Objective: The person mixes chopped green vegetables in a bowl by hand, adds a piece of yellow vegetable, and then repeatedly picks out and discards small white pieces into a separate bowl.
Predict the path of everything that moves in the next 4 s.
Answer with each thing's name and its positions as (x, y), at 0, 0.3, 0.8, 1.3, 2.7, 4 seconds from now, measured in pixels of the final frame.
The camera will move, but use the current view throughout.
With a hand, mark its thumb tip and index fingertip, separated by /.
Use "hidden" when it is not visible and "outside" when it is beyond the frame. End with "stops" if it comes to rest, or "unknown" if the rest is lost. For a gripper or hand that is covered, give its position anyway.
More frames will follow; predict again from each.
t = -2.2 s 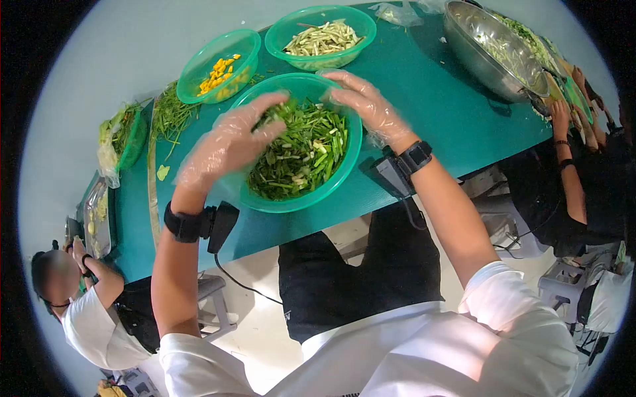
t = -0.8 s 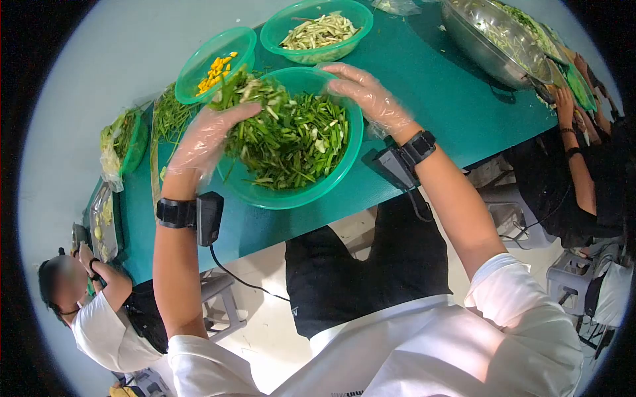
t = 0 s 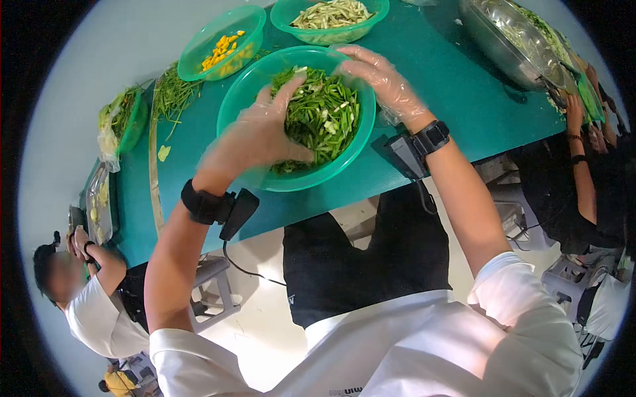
chopped green vegetables: (315, 117) (314, 117) (304, 120) stops
left hand: (303, 152)/(301, 76) (298, 136)/(303, 77) (285, 117)/(287, 96) (256, 114)/(262, 69) (300, 137)/(291, 111) (282, 149)/(279, 144)

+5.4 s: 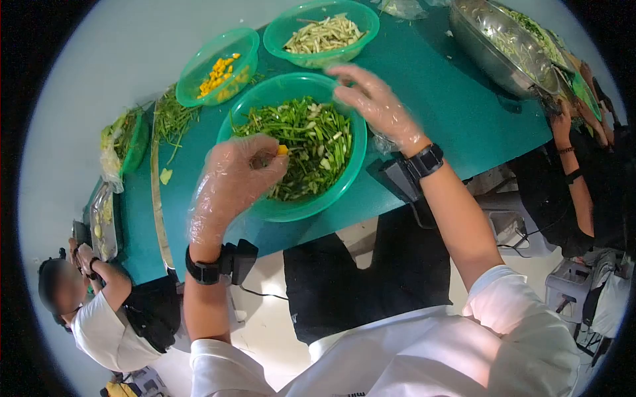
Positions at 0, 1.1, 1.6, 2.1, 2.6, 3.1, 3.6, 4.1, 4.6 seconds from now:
chopped green vegetables: (300, 145) (300, 145) (300, 145) (300, 145) (300, 145) (300, 145) (304, 144) (297, 137) (293, 129)
yellow vegetable piece: (282, 150) (269, 107) (267, 107) (264, 114) hidden hidden hidden hidden hidden
left hand: (279, 160)/(270, 153) (267, 123)/(263, 108) (268, 122)/(265, 103) (271, 123)/(265, 109) (204, 82)/(203, 80) (242, 146)/(235, 125) (299, 155)/(285, 106) (278, 135)/(269, 98) (246, 120)/(236, 78)
right hand: (336, 91)/(331, 76) (277, 106)/(274, 93) (275, 103)/(274, 95) (277, 107)/(279, 97) (295, 66)/(300, 68) (294, 63)/(301, 68) (301, 61)/(305, 66) stops

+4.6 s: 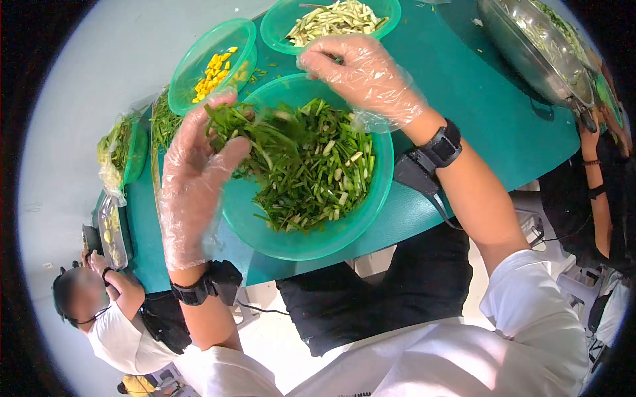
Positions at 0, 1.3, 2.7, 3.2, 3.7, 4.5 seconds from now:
chopped green vegetables: (300, 159) (321, 164) (313, 165) stops
left hand: (240, 146)/(222, 93) (291, 193)/(295, 137) (261, 162)/(261, 129) (288, 189)/(298, 170) (286, 196)/(293, 180) (263, 153)/(260, 142)
right hand: (304, 60)/(310, 63) (303, 63)/(308, 64) (304, 63)/(308, 66) (304, 62)/(309, 64) (302, 62)/(305, 64) (295, 73)/(297, 69)

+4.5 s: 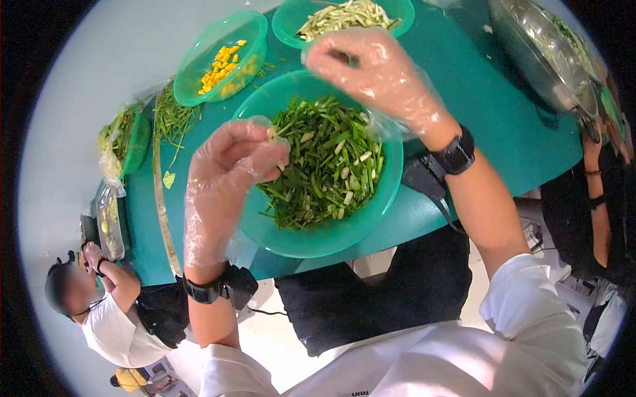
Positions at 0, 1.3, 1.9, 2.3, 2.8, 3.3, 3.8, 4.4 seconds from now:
small white vegetable piece: hidden hidden hidden (300, 145) (299, 95) (304, 86) hidden hidden
left hand: (273, 146)/(269, 135) (293, 139)/(300, 120) (294, 145)/(298, 128) (292, 148)/(291, 138) (288, 106)/(286, 100) (290, 103)/(291, 97) (296, 135)/(310, 110) (270, 150)/(271, 135)
right hand: (310, 67)/(311, 63) (359, 31)/(363, 22) (362, 25)/(367, 19) (348, 32)/(355, 29) (316, 72)/(319, 60) (306, 96)/(310, 81) (353, 31)/(358, 21) (369, 20)/(370, 13)

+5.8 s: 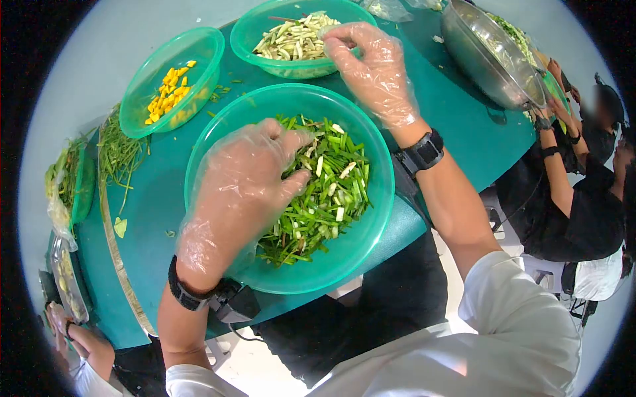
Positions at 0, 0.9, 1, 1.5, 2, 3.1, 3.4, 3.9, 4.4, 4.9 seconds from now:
small white vegetable piece: hidden (293, 145) (293, 145) (293, 148) (294, 151) (285, 121) (286, 108) (287, 123) (292, 145) hidden
left hand: (303, 175)/(307, 145) (276, 138)/(280, 124) (272, 135)/(276, 123) (288, 156)/(286, 142) (288, 159)/(288, 144) (276, 127)/(266, 114) (271, 116)/(266, 108) (269, 123)/(264, 116) (267, 125)/(264, 116) (259, 123)/(261, 102)
right hand: (332, 44)/(329, 41) (334, 41)/(331, 38) (333, 41)/(331, 38) (333, 41)/(330, 39) (333, 41)/(329, 40) (293, 129)/(291, 114) (296, 108)/(297, 99) (296, 131)/(292, 116) (301, 149)/(293, 136) (320, 40)/(315, 39)

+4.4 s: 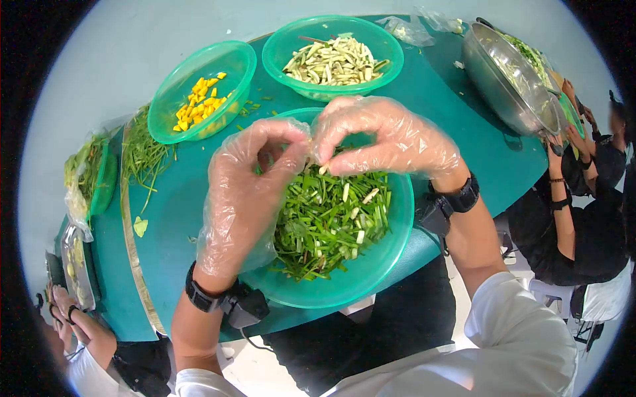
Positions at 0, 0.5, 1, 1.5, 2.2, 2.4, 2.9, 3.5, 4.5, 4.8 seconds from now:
left hand: (300, 148)/(297, 139) (292, 145)/(294, 126) (292, 169)/(295, 157) (316, 209)/(322, 189) (304, 208)/(311, 191) (315, 205)/(333, 178) (311, 217)/(322, 198) (305, 199)/(310, 181) (293, 192)/(299, 179) (312, 188)/(312, 177)
right hand: (332, 174)/(324, 161) (352, 69)/(346, 67) (372, 67)/(373, 56) (377, 68)/(376, 48) (375, 69)/(374, 67) stops

